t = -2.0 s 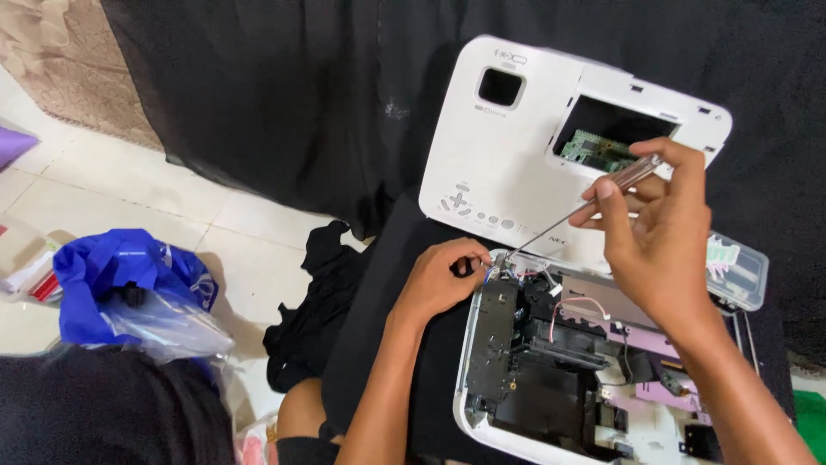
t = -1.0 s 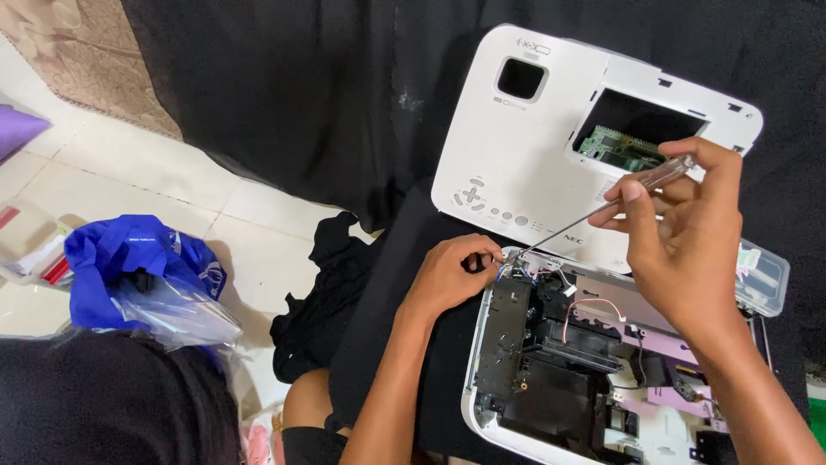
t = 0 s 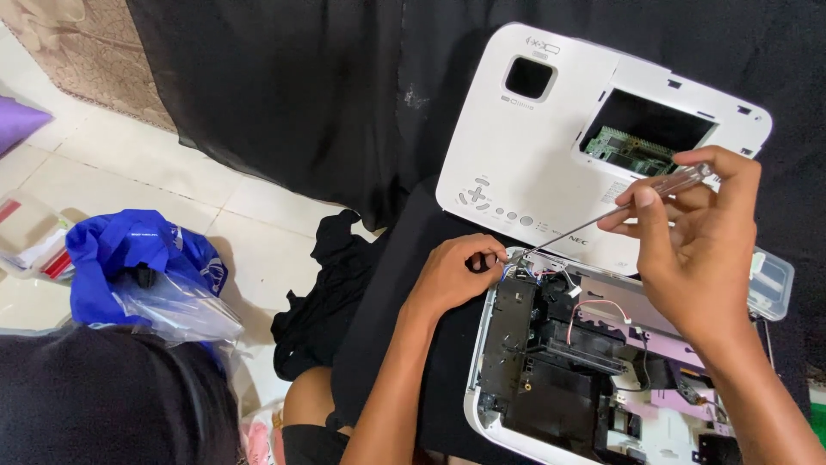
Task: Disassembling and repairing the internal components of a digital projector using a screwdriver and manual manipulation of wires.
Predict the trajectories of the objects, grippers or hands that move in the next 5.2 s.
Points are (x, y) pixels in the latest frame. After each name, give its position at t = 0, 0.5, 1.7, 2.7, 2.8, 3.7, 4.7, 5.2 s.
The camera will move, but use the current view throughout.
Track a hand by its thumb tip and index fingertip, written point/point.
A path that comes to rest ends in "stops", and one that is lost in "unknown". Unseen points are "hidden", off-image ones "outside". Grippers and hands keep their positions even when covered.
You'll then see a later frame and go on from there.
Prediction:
clear-handled screwdriver with red collar: (626, 205) (622, 205) (586, 196) (580, 177) (578, 176) (550, 171) (559, 180) (572, 177)
right hand: (645, 194)/(681, 168) (638, 191)/(675, 166) (599, 183)/(623, 147) (590, 158)/(609, 128) (588, 158)/(606, 127) (553, 147)/(562, 134) (565, 165)/(550, 115) (577, 157)/(581, 137)

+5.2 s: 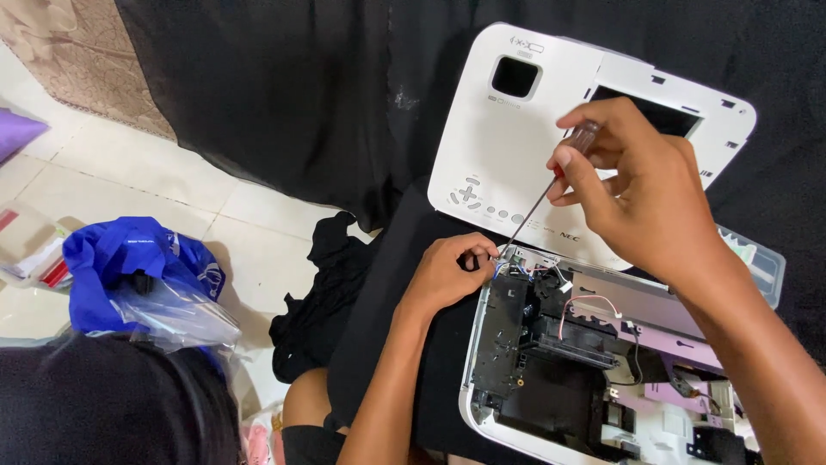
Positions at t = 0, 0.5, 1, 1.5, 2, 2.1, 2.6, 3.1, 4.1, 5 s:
clear-handled screwdriver with red collar: (558, 173) (553, 178) (547, 175) (542, 168) (551, 163) (551, 171) (574, 205) (608, 209) (564, 181) (613, 197)
left hand: (490, 266)/(496, 263) (497, 260)/(498, 259) (497, 260)/(500, 260) (497, 259)/(500, 260) (496, 259)/(501, 257) (502, 256)/(504, 252) (495, 255)/(506, 255) (505, 259)/(513, 259) (493, 262)/(503, 251) (499, 260)/(502, 252)
right hand: (561, 154)/(565, 133) (551, 152)/(561, 116) (542, 148)/(568, 154) (554, 146)/(525, 123) (551, 140)/(562, 90) (546, 140)/(558, 137) (580, 195)/(564, 156) (594, 199)/(600, 196) (557, 159)/(561, 156) (629, 183)/(608, 140)

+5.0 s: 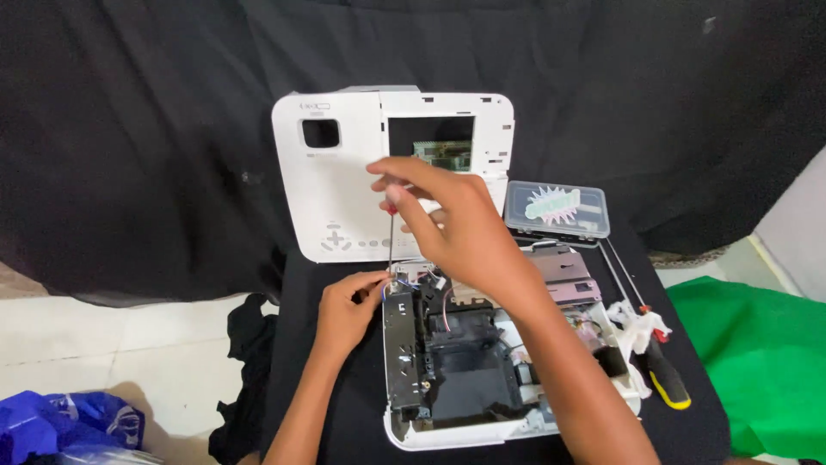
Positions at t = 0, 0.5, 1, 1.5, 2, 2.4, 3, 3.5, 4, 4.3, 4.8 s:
clear-handled screwdriver with red collar: (392, 209) (401, 238) (377, 209) (364, 186) (359, 191) (381, 187) (355, 201) (382, 188) (347, 198) (368, 189) (374, 194)
left hand: (388, 283)/(389, 275) (387, 284)/(393, 272) (374, 287)/(386, 275) (380, 278)/(385, 279) (373, 283)/(384, 275) (372, 286)/(382, 274) (375, 280)/(380, 275) (359, 286)/(377, 272) (376, 278)/(383, 274) (377, 275)/(385, 270) (365, 286)/(381, 273)
right hand: (397, 194)/(367, 169) (409, 231)/(384, 207) (372, 187)/(370, 176) (346, 168)/(352, 143) (357, 171)/(398, 178) (369, 148)/(419, 166) (360, 176)/(369, 187) (375, 142)/(435, 174) (351, 172)/(332, 170) (370, 164)/(383, 171) (373, 162)/(430, 173)

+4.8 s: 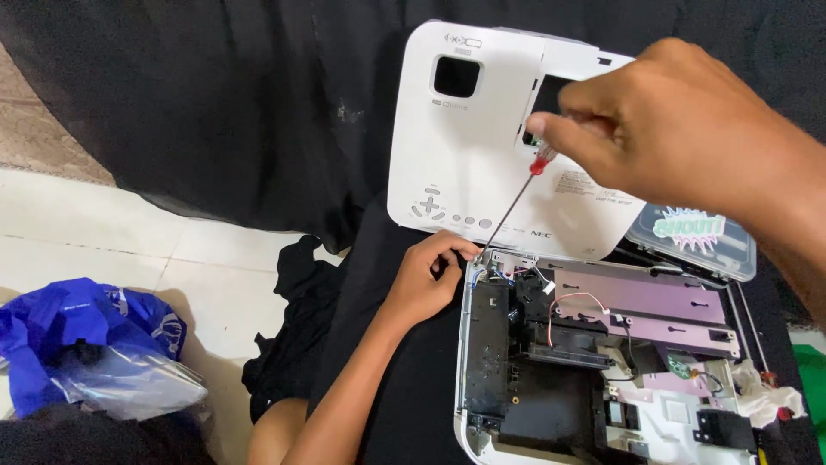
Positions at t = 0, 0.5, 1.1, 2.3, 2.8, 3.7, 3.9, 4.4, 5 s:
clear-handled screwdriver with red collar: (537, 167) (532, 168) (533, 167) (803, 440) (779, 430) stops
black and yellow screwdriver: (774, 427) (774, 427) (774, 427) (774, 427) (771, 431) (658, 261) (609, 186) (572, 181) (564, 175)
left hand: (454, 266)/(479, 256) (479, 259)/(482, 261) (481, 261)/(486, 261) (472, 266)/(488, 260) (473, 269)/(492, 249) (455, 264)/(477, 244) (451, 261)/(475, 251) (459, 260)/(477, 258) (460, 260)/(478, 259)
right hand: (543, 126)/(616, 157) (564, 156)/(534, 126) (557, 136)/(549, 142) outside (752, 457)/(788, 435) unknown

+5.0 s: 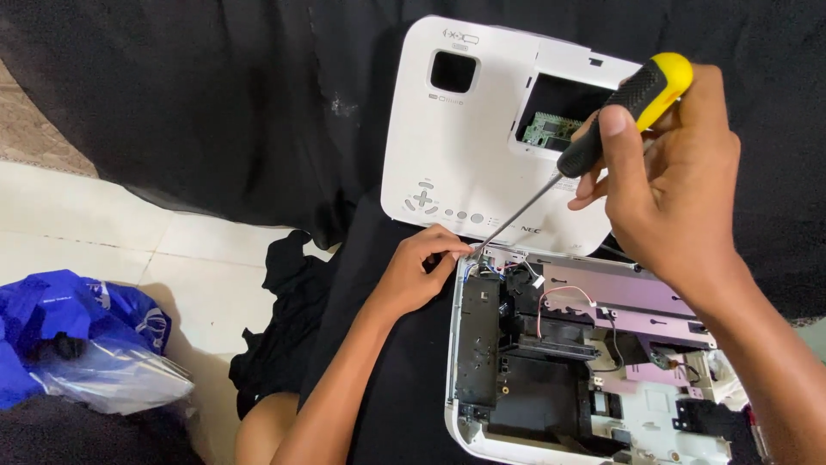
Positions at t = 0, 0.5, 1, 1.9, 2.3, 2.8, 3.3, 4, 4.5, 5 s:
black and yellow screwdriver: (568, 168) (537, 163) (514, 155) (518, 157) (536, 153) (522, 138) (528, 119) (514, 108) (593, 173) outside
left hand: (458, 254)/(476, 253) (451, 261)/(474, 249) (470, 257)/(476, 249) (562, 150)/(536, 59) (590, 122)/(586, 69) (539, 106)/(557, 63) (567, 123)/(567, 55) (543, 113)/(547, 55) (555, 143)/(576, 14) (500, 105)/outside
right hand: (610, 109)/(640, 113) (527, 117)/(593, 108) (532, 107)/(523, 51) (551, 36)/(629, 82) (599, 67)/(576, 35) (544, 40)/(563, 69) (551, 43)/(604, 66) (510, 54)/(606, 76) (601, 136)/(644, 93) outside

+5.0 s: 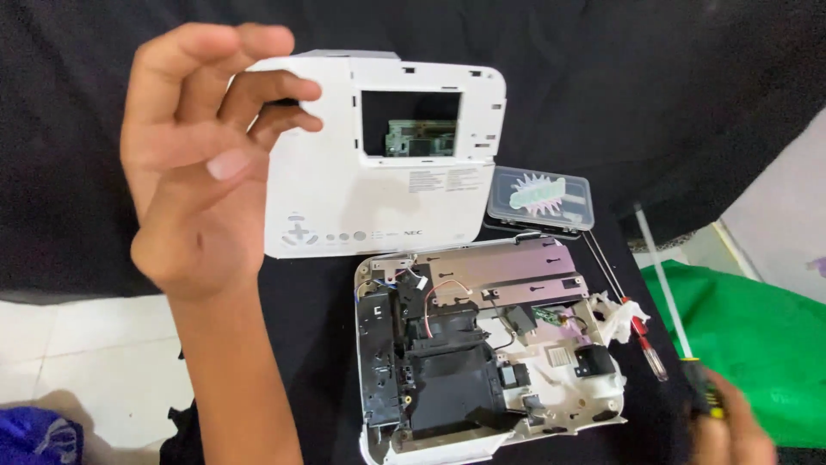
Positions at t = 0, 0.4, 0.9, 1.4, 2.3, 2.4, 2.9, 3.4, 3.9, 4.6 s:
black and yellow screwdriver: (692, 368) (622, 353) (622, 348) (622, 348) (622, 348) (622, 348) (622, 348) hidden hidden hidden
red-handled screwdriver: (625, 302) (625, 302) (625, 302) (628, 317) (660, 294) (658, 294) (665, 292) (480, 232) (344, 221) (341, 220)
left hand: (238, 161)/(232, 49) (179, 169)/(192, 54) (144, 164)/(157, 53) (224, 175)/(239, 64) (212, 186)/(225, 61) (213, 187)/(227, 61) (236, 180)/(266, 86) (337, 219)/(345, 208) (342, 232)/(352, 237) (353, 231)/(301, 235)
right hand: (689, 402)/(701, 372) (633, 359)/(644, 341) (646, 325)/(644, 317) (624, 320)/(631, 326) (658, 308)/(657, 301) (659, 309)/(657, 300) (665, 306)/(668, 297) (506, 245)/(501, 233) (365, 219)/(369, 226) (360, 219)/(366, 224)

